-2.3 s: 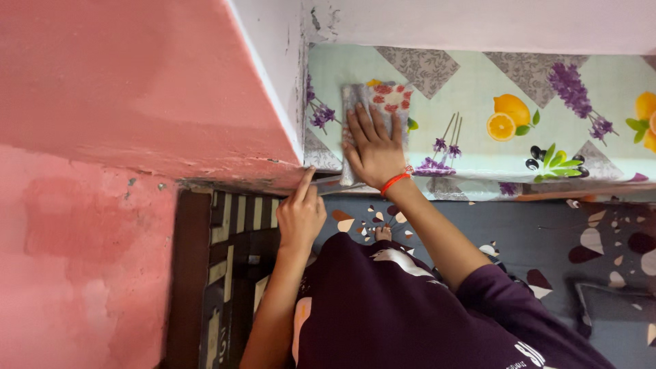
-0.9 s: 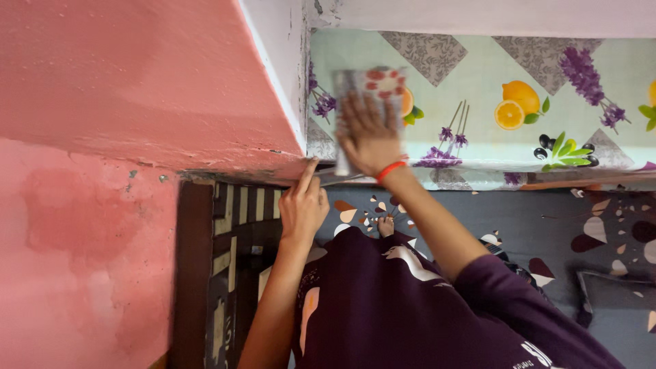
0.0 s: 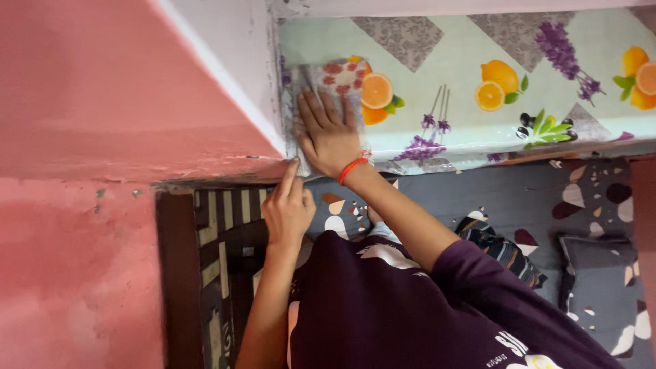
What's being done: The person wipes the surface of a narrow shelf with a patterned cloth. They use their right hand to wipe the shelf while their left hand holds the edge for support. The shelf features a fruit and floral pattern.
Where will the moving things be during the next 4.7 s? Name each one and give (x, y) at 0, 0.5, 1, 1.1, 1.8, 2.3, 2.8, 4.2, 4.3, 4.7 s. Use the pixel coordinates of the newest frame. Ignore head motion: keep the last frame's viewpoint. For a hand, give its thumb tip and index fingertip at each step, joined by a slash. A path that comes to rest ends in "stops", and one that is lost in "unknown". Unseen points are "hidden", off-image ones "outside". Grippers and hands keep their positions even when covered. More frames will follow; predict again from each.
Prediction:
grey cloth with red flower pattern: (329, 113) (482, 98) (327, 113) (319, 119) (453, 114) (323, 118) (482, 109) (453, 102) (406, 110) (329, 119)
left hand: (299, 188)/(298, 183) (295, 184)/(296, 177) (290, 183)/(290, 160) (289, 182)/(289, 160) (291, 183)/(291, 158) (295, 184)/(292, 158) (293, 183)/(293, 157) (301, 184)/(304, 161) (301, 185)/(305, 162) (300, 185)/(303, 167)
right hand: (301, 131)/(305, 96) (445, 103)/(463, 71) (305, 138)/(306, 103) (295, 145)/(296, 108) (419, 121)/(433, 92) (296, 142)/(298, 107) (452, 110)/(470, 82) (422, 107)/(440, 80) (375, 117)/(386, 89) (299, 135)/(300, 100)

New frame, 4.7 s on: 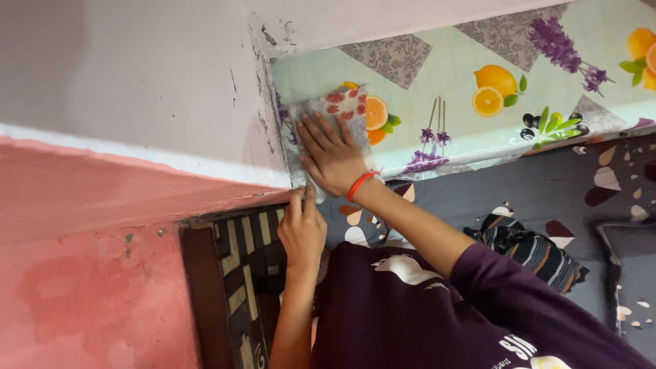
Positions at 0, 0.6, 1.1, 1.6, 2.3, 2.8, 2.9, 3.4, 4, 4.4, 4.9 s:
grey cloth with red flower pattern: (330, 138) (486, 102) (485, 95) (438, 105) (492, 82) (346, 108) (344, 108) (493, 71) (333, 96) (369, 88) (524, 62)
left hand: (308, 204)/(309, 187) (310, 206)/(307, 182) (359, 153)/(320, 124) (360, 153)/(316, 123) (356, 152)/(314, 125) (363, 157)/(316, 123) (363, 158)/(314, 124) (366, 162)/(317, 129) (361, 159)/(312, 128) (356, 157)/(308, 131) (350, 158)/(305, 131)
right hand: (303, 157)/(300, 123) (447, 101)/(462, 68) (451, 98)/(465, 64) (403, 106)/(411, 72) (454, 82)/(467, 51) (320, 121)/(317, 86) (321, 120)/(318, 87) (458, 73)/(470, 42) (306, 111)/(300, 79) (342, 96)/(340, 62) (492, 59)/(505, 25)

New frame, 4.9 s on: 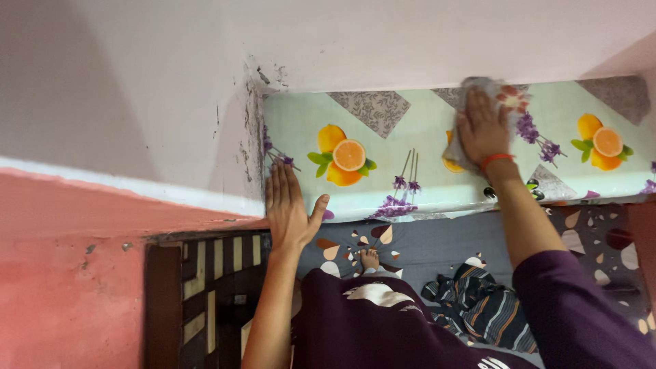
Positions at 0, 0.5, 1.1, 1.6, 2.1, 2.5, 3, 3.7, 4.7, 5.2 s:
grey cloth with red flower pattern: (486, 123) (384, 139) (438, 134) (462, 140) (351, 160) (493, 149) (353, 176) (492, 175) (501, 188) (352, 176)
right hand: (458, 118)/(470, 90) (358, 144)/(361, 116) (413, 133)/(422, 106) (435, 135)/(445, 113) (331, 169)/(332, 140) (466, 142)/(478, 115) (333, 184)/(334, 155) (460, 166)/(476, 143) (475, 177)/(489, 156) (330, 195)/(332, 163)

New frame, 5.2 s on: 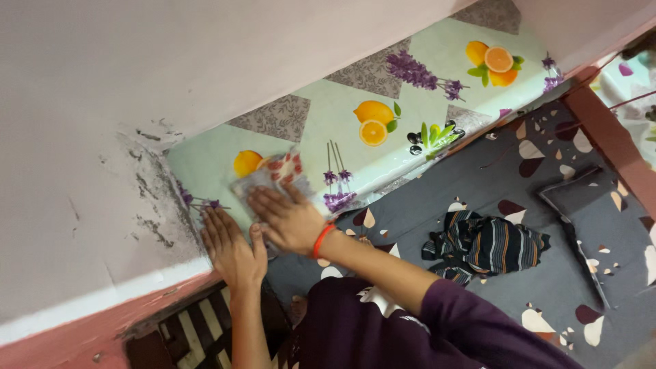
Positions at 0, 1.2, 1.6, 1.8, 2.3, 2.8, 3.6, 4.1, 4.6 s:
grey cloth with red flower pattern: (279, 198) (342, 170) (445, 129) (383, 153) (368, 157) (374, 154) (417, 135) (339, 167) (416, 119)
right hand: (264, 224)/(254, 194) (327, 194)/(320, 169) (414, 139)/(416, 109) (364, 173)/(358, 156) (354, 175)/(345, 149) (353, 172)/(348, 147) (387, 144)/(388, 111) (322, 187)/(311, 155) (387, 127)/(387, 97)

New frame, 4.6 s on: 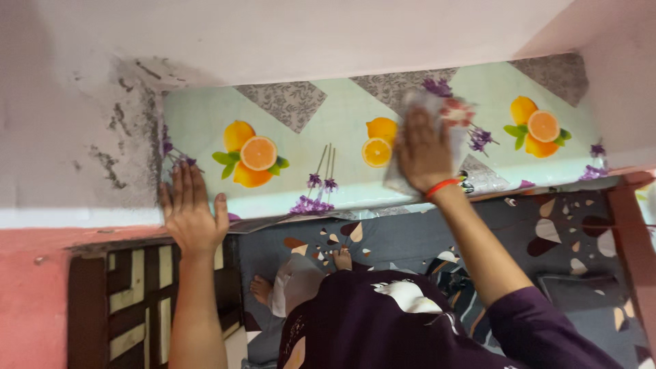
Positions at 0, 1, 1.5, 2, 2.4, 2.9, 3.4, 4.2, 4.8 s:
grey cloth with red flower pattern: (428, 144) (408, 141) (287, 155) (385, 131) (251, 154) (436, 113) (316, 134) (444, 124) (424, 128)
right hand: (396, 141)/(408, 111) (376, 140)/(388, 109) (265, 168)/(261, 138) (352, 135)/(357, 101) (227, 170)/(220, 137) (402, 110)/(413, 79) (292, 146)/(293, 113) (414, 119)/(422, 95) (398, 127)/(407, 97)

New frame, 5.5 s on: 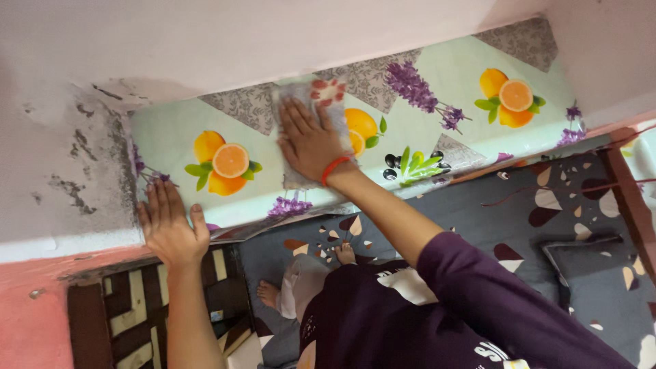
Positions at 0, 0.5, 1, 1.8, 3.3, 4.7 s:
grey cloth with red flower pattern: (313, 131) (463, 98) (319, 152) (361, 152) (443, 139) (396, 153)
right hand: (291, 139)/(292, 107) (432, 93)/(444, 66) (300, 162)/(297, 129) (336, 153)/(339, 124) (416, 141)/(425, 110) (370, 161)/(374, 137)

